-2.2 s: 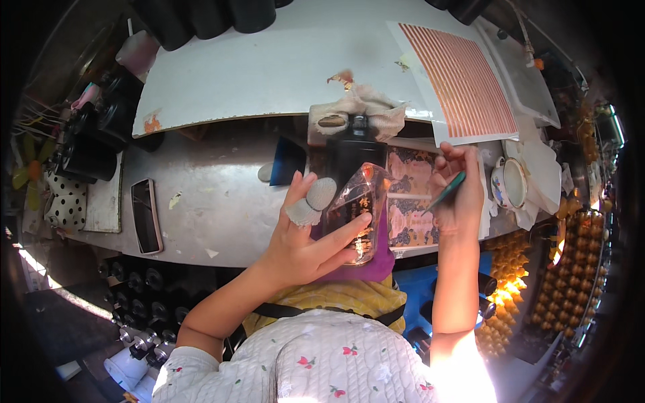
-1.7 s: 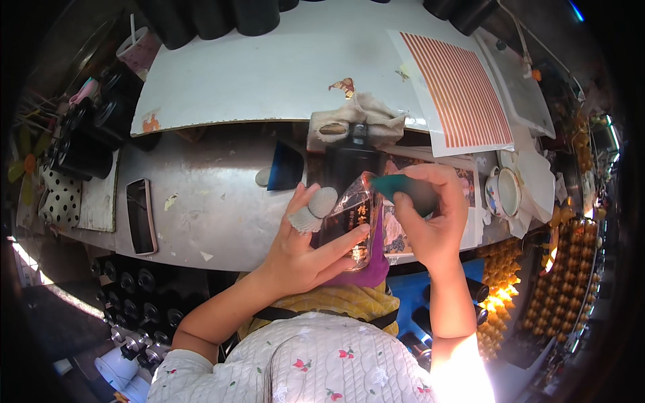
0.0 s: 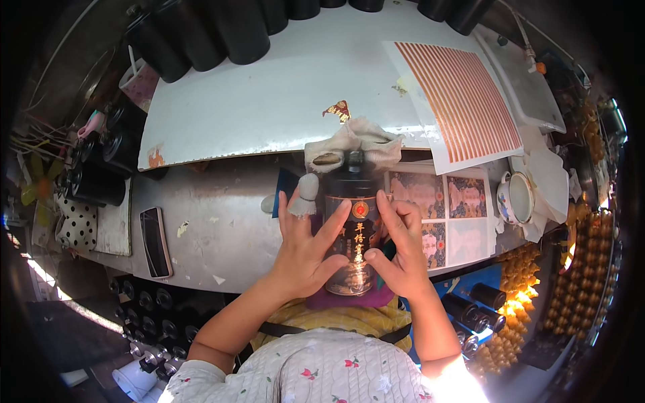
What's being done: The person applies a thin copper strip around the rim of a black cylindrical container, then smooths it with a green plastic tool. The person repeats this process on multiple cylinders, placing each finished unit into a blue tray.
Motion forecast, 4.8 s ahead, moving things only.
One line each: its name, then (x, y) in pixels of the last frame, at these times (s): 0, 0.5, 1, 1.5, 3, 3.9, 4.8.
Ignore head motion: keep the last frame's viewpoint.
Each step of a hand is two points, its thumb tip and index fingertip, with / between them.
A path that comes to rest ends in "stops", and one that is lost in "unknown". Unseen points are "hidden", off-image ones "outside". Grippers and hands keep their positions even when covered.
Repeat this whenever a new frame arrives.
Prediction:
green plastic scraper: (388, 250) (383, 261) (388, 250) (388, 297) hidden (384, 303) (423, 244)
left hand: (351, 257)/(346, 201) (350, 267)/(340, 201) (345, 265)/(326, 197) (332, 277)/(319, 214) (343, 249)/(319, 185) (328, 269)/(321, 216) (350, 296)/(316, 219)
right hand: (366, 254)/(378, 195) (360, 258)/(378, 195) (357, 259)/(380, 189) (368, 278)/(387, 213) (367, 243)/(385, 185) (366, 276)/(384, 218) (434, 237)/(425, 227)

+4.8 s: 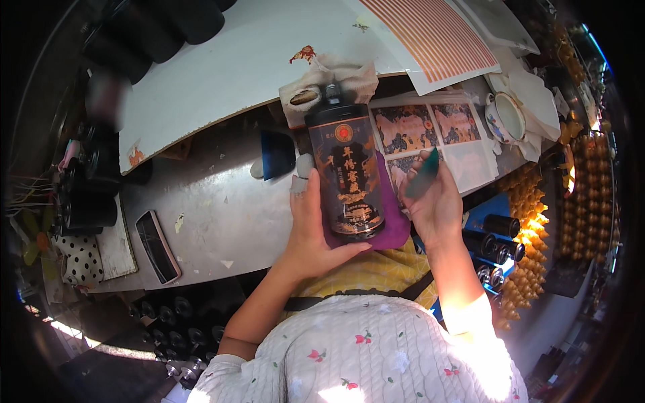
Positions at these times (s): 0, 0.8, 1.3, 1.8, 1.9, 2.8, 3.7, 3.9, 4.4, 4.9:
black bottle with copper label: (345, 167) (343, 163) (327, 172) (327, 177) (327, 177) (320, 175) (324, 173) (341, 169) stops
green plastic scraper: (424, 173) (360, 234) (397, 182) (386, 166) (381, 163) (368, 104) (397, 189) (401, 211) (389, 227) (373, 183)
left hand: (364, 245)/(308, 169) (372, 241)/(310, 166) (356, 247)/(294, 169) (356, 252)/(293, 174) (357, 250)/(294, 175) (345, 226)/(308, 168) (349, 234)/(292, 169) (363, 243)/(304, 164) (357, 208)/(332, 141) (344, 202)/(314, 143)
right hand: (434, 164)/(422, 156) (365, 246)/(370, 227) (394, 183)/(406, 177) (387, 161)/(399, 160) (380, 159)/(396, 155) (368, 127)/(381, 112) (403, 192)/(405, 166) (402, 192)/(392, 158) (373, 215)/(380, 155) (381, 185)/(377, 154)

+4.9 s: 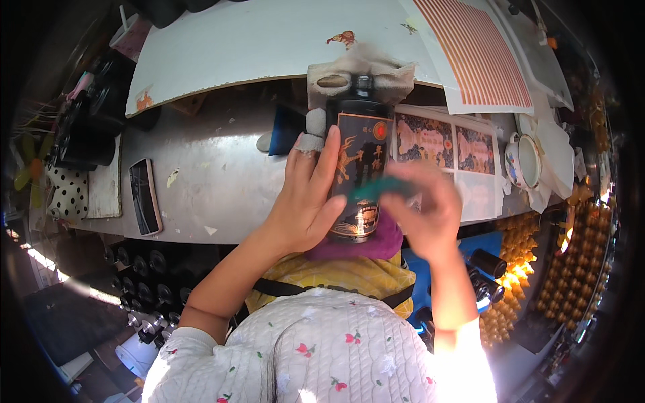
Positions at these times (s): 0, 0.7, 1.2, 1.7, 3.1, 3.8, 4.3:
black bottle with copper label: (358, 164) (371, 162) (377, 166) (373, 168) (340, 164) (356, 175) (356, 175)
green plastic scraper: (381, 189) (353, 252) (347, 256) (350, 174) (433, 129) (517, 208) (473, 180)
thin copper strip: hidden hidden hidden hidden hidden (448, 128) (380, 127)
left hand: (347, 200)/(333, 132) (347, 233)/(334, 169) (354, 236)/(339, 178) (350, 240)/(335, 180) (346, 239)/(306, 159) (407, 173)/(403, 133) (316, 117)/(306, 122)
right hand: (389, 193)/(394, 161) (372, 257)/(370, 250) (363, 267)/(355, 258) (371, 184)/(359, 173) (460, 97)/(448, 109) (498, 125)/(487, 119) (471, 134)/(466, 136)

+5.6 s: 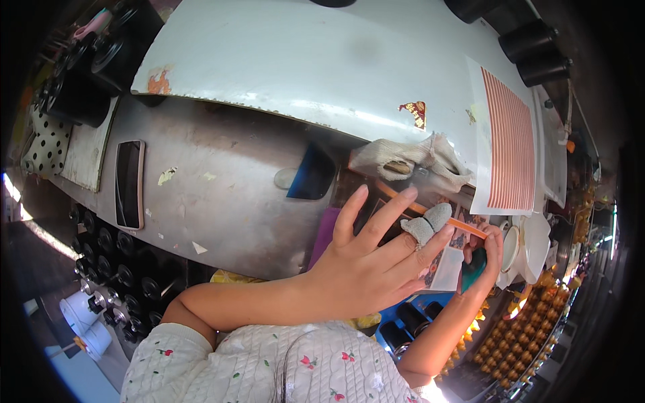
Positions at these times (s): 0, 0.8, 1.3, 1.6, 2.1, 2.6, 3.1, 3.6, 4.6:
black bottle with copper label: (395, 217) (395, 238) (396, 239) (396, 241) (391, 242) (391, 240) (397, 221) (392, 231) (372, 224)
green plastic scraper: (474, 270) (470, 268) (468, 265) (471, 267) (482, 287) (485, 288) (476, 271) (472, 269) (463, 268)
thin copper strip: (421, 211) (431, 217) (431, 217) (433, 218) (438, 221) (441, 229) (431, 222) (431, 222) (415, 210)
left hand: (419, 281)/(445, 235) (392, 290)/(378, 199) (396, 292)/(376, 194) (395, 290)/(375, 193) (394, 288)/(378, 194) (391, 285)/(393, 201) (417, 304)/(441, 253) (409, 295)/(410, 225) (406, 272)/(439, 246)
right hand: (491, 232)/(486, 233) (495, 232)/(485, 230) (489, 234)/(492, 234) (496, 239)/(499, 234) (516, 268)/(522, 259) (518, 266)/(524, 257) (505, 243)/(508, 233) (500, 239)/(503, 228) (485, 236)/(490, 226)

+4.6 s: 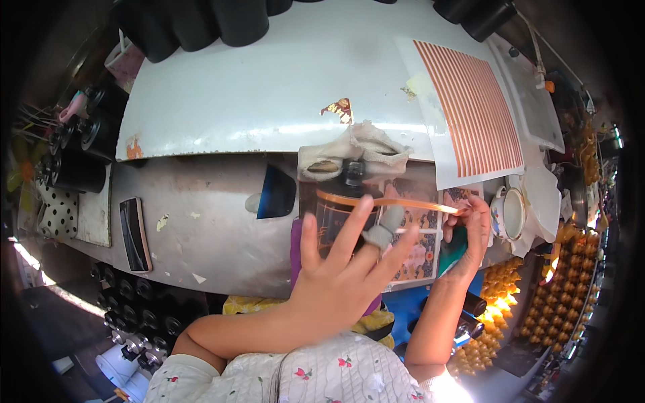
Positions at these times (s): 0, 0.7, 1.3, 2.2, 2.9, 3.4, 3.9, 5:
black bottle with copper label: (344, 227) (336, 237) (343, 238) (332, 239) (335, 238) (333, 236) (325, 235) (332, 238)
green plastic scraper: (453, 249) (427, 264) (426, 260) (398, 254) (400, 256) (384, 271) hidden (388, 270)
thin copper strip: (386, 203) (372, 205) (374, 208) (351, 207) (356, 207) (339, 204) (335, 206) (344, 211)
left hand: (380, 265)/(403, 232) (356, 277)/(304, 191) (346, 268)/(347, 209) (352, 282)/(292, 195) (345, 278)/(305, 201) (349, 275)/(310, 198) (339, 276)/(289, 189) (338, 279)/(309, 195)
right hand: (468, 209)/(472, 197) (436, 223)/(462, 199) (433, 217)/(449, 204) (395, 208)/(409, 199) (398, 207)/(412, 198) (384, 226)/(388, 208) (348, 250)/(362, 206) (375, 219)/(382, 217)

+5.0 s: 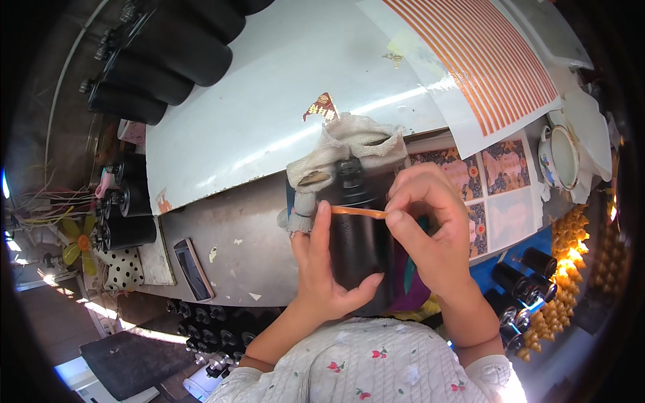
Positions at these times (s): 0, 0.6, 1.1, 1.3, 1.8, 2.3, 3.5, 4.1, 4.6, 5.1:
black bottle with copper label: (357, 240) (357, 240) (350, 239) (349, 238) (360, 238) (352, 223) (360, 217) (358, 224) (353, 232) (352, 237)
green plastic scraper: (410, 270) (405, 258) hidden hidden hidden (482, 200) (384, 196) (409, 197) (401, 199) (402, 199)
thin copper strip: (357, 212) (353, 209) (354, 207) (347, 208) (360, 208) (349, 189) (337, 185) (348, 186) (341, 186) (343, 190)
left hand: (375, 278)/(318, 205) (375, 277)/(301, 205) (357, 264)/(300, 199) (359, 263)/(302, 201) (359, 267)/(337, 211) (397, 306)/(415, 271) (377, 288)/(388, 266) (376, 289)/(389, 268) (364, 294)/(347, 262) (378, 295)/(358, 259)
right hand: (387, 216)/(393, 212) (390, 198)/(399, 197) (364, 254)/(352, 215) (368, 252)/(366, 200) (374, 249)/(393, 184) (496, 199)/(488, 181) (385, 202)/(394, 173) (405, 196)/(418, 171) stops

